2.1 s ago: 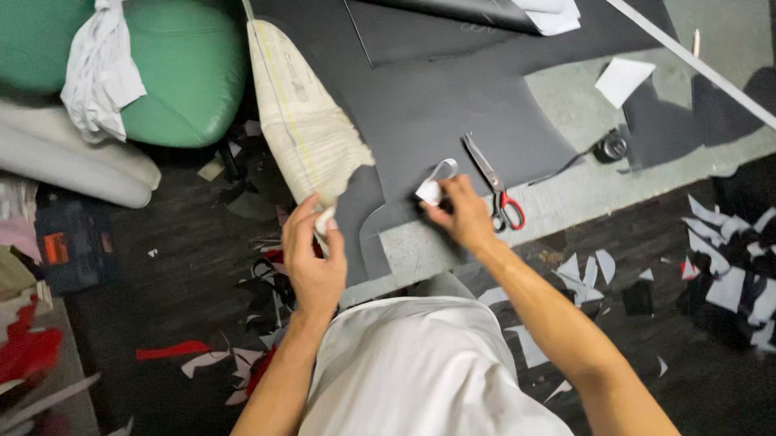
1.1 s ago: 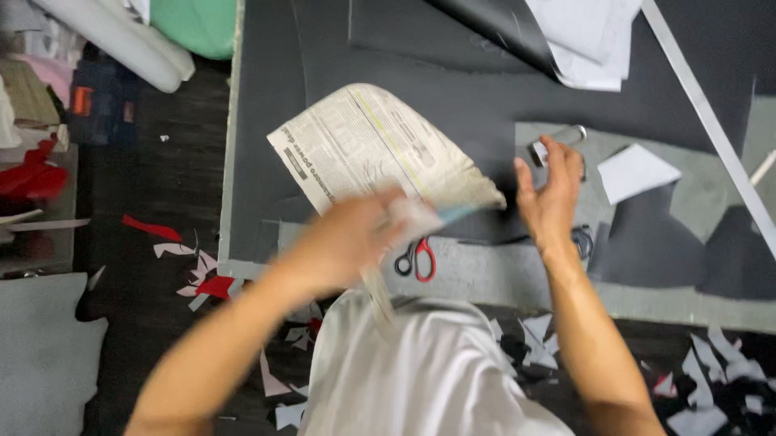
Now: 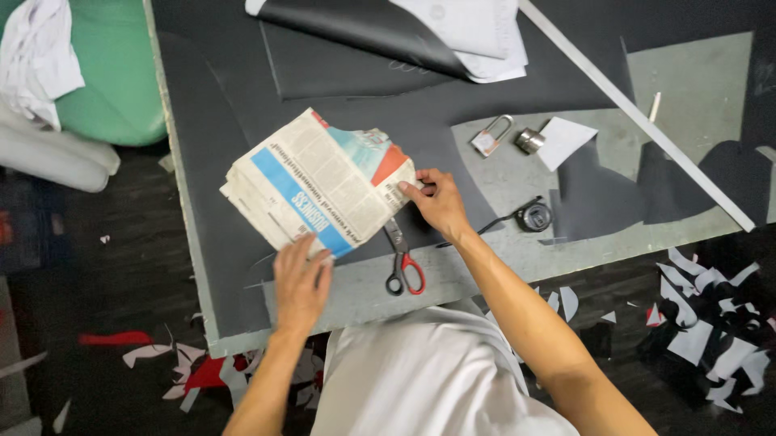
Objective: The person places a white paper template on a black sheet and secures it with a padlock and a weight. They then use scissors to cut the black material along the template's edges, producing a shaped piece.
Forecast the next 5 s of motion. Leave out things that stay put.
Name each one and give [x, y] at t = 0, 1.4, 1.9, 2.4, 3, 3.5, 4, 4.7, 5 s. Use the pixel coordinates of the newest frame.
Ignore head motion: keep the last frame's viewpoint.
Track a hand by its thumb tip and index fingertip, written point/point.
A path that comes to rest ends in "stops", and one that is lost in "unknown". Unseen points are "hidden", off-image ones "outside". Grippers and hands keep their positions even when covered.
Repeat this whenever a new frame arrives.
folded newspaper with blue banner: [318, 182] outside outside outside outside outside outside outside outside
left hand: [331, 265]/[326, 251] outside outside/[775, 31] [650, 107]/[641, 106] [710, 84]/[699, 75] outside outside outside outside
right hand: [402, 189]/[415, 175] outside outside outside outside outside outside outside outside

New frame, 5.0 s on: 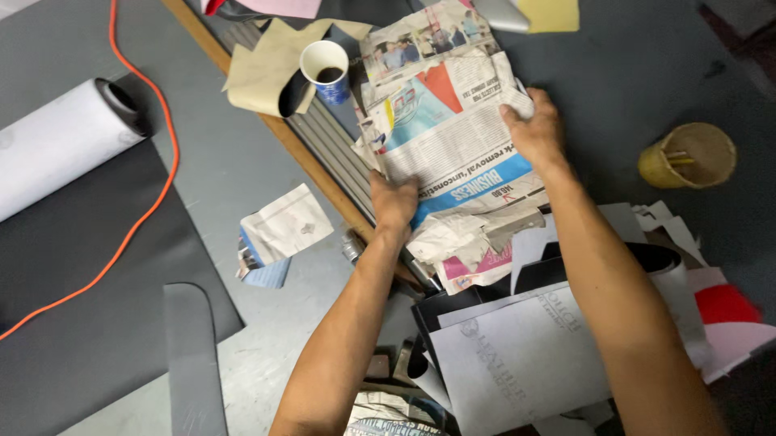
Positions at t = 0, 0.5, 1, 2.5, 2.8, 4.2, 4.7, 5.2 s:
blue and white paper cup: [326, 70] [326, 70] [161, 120] outside outside hidden hidden hidden
left hand: [416, 180]/[387, 166] [284, 228]/[229, 220] outside outside outside unknown
right hand: [505, 109]/[525, 92] [228, 118]/[209, 37] [100, 205]/[40, 151] unknown

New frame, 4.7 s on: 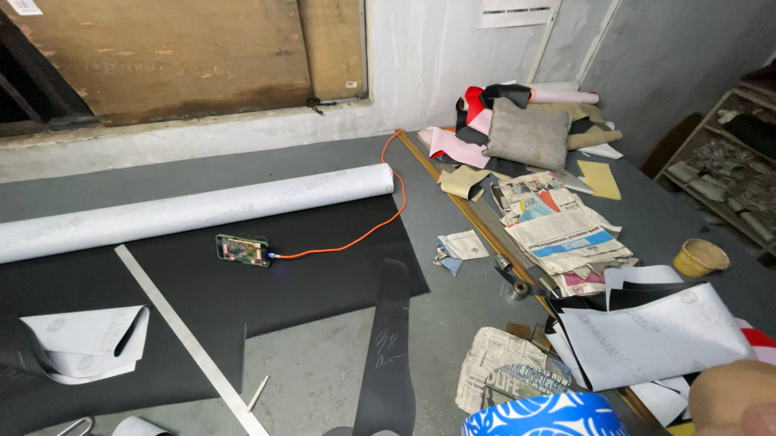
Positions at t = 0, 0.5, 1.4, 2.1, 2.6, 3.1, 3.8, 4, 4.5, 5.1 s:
blue and white paper cup: [543, 418] [525, 414] outside outside outside hidden outside stops
folded black sheet piece with white backing: [82, 345] [82, 345] [82, 345] [82, 345] [82, 345] [82, 345] [82, 345] [82, 345] outside outside
right hand: [546, 300]/[522, 258] [516, 341]/[481, 297] outside outside outside outside outside outside outside outside

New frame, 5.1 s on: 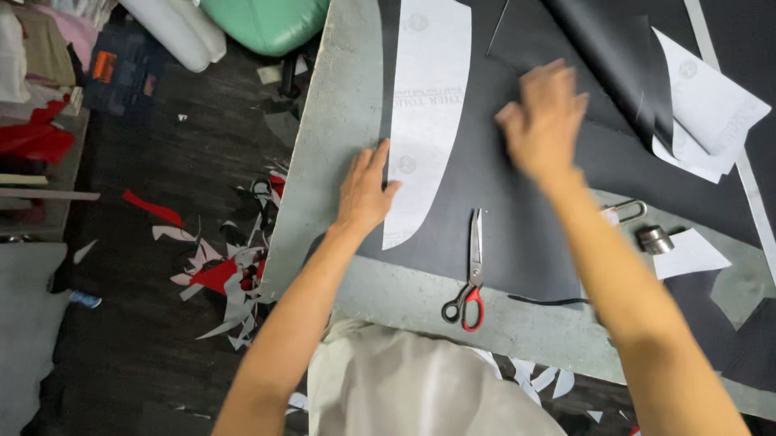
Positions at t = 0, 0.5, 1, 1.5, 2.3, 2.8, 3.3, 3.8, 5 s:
long curved white template with black back: [428, 109] [444, 149] stops
folded black sheet piece with white backing: [649, 85] [687, 154] stops
silver padlock: [621, 214] [621, 214] [621, 214] [621, 214] [602, 220] [442, 102] [470, 99] stops
metal socket weight: [654, 240] [654, 240] [654, 240] [654, 240] [654, 240] [654, 240] [654, 240] [654, 240] [663, 223]
black tape measure: [643, 318] [643, 318] [643, 318] [643, 318] [643, 318] [643, 318] [633, 302] [634, 335] hidden
left hand: [397, 187]/[383, 144] [400, 210]/[404, 161] [403, 207]/[408, 161] [403, 216]/[411, 174] [403, 211]/[412, 170] [395, 207]/[402, 163] [388, 200]/[393, 160] [505, 277]/[520, 253] [672, 238]/[672, 211]
right hand: [503, 114]/[527, 80] [438, 202]/[449, 161] [520, 232]/[541, 202] [632, 283]/[656, 271] [582, 215]/[603, 195] [432, 136]/[428, 102] [663, 290]/[684, 284] [644, 349]/[655, 340] outside

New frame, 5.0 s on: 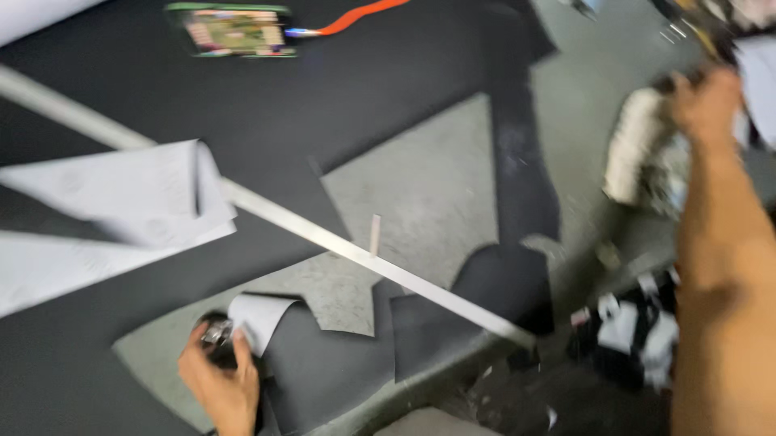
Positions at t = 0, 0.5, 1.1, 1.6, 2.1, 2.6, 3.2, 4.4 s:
metal socket weight: [218, 335] [224, 375] [226, 412] outside outside outside outside outside
rusty brown padlock: [685, 82] [582, 92] [420, 108] [204, 415] outside outside outside outside
left hand: [241, 335]/[204, 327] [233, 365]/[200, 370] [229, 407]/[211, 416] outside outside outside outside outside

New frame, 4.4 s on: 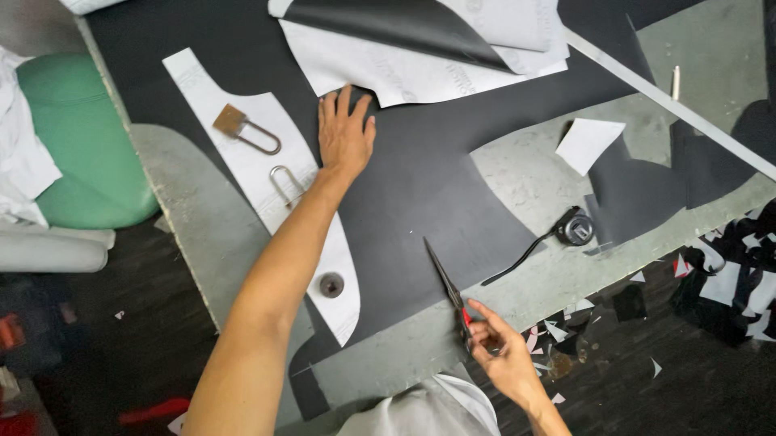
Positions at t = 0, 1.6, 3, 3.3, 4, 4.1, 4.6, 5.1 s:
long curved white template with black back: [267, 170] [267, 170] hidden [249, 218] stops
folded black sheet piece with white backing: [418, 42] hidden [525, 27] [525, 27] hidden hidden hidden hidden
scissors with red and black handles: [458, 300] [463, 205] [491, 231] [477, 235] [478, 198] [485, 198] [476, 224] [385, 365]
left hand: [372, 119]/[367, 96] [377, 121]/[367, 113] unknown

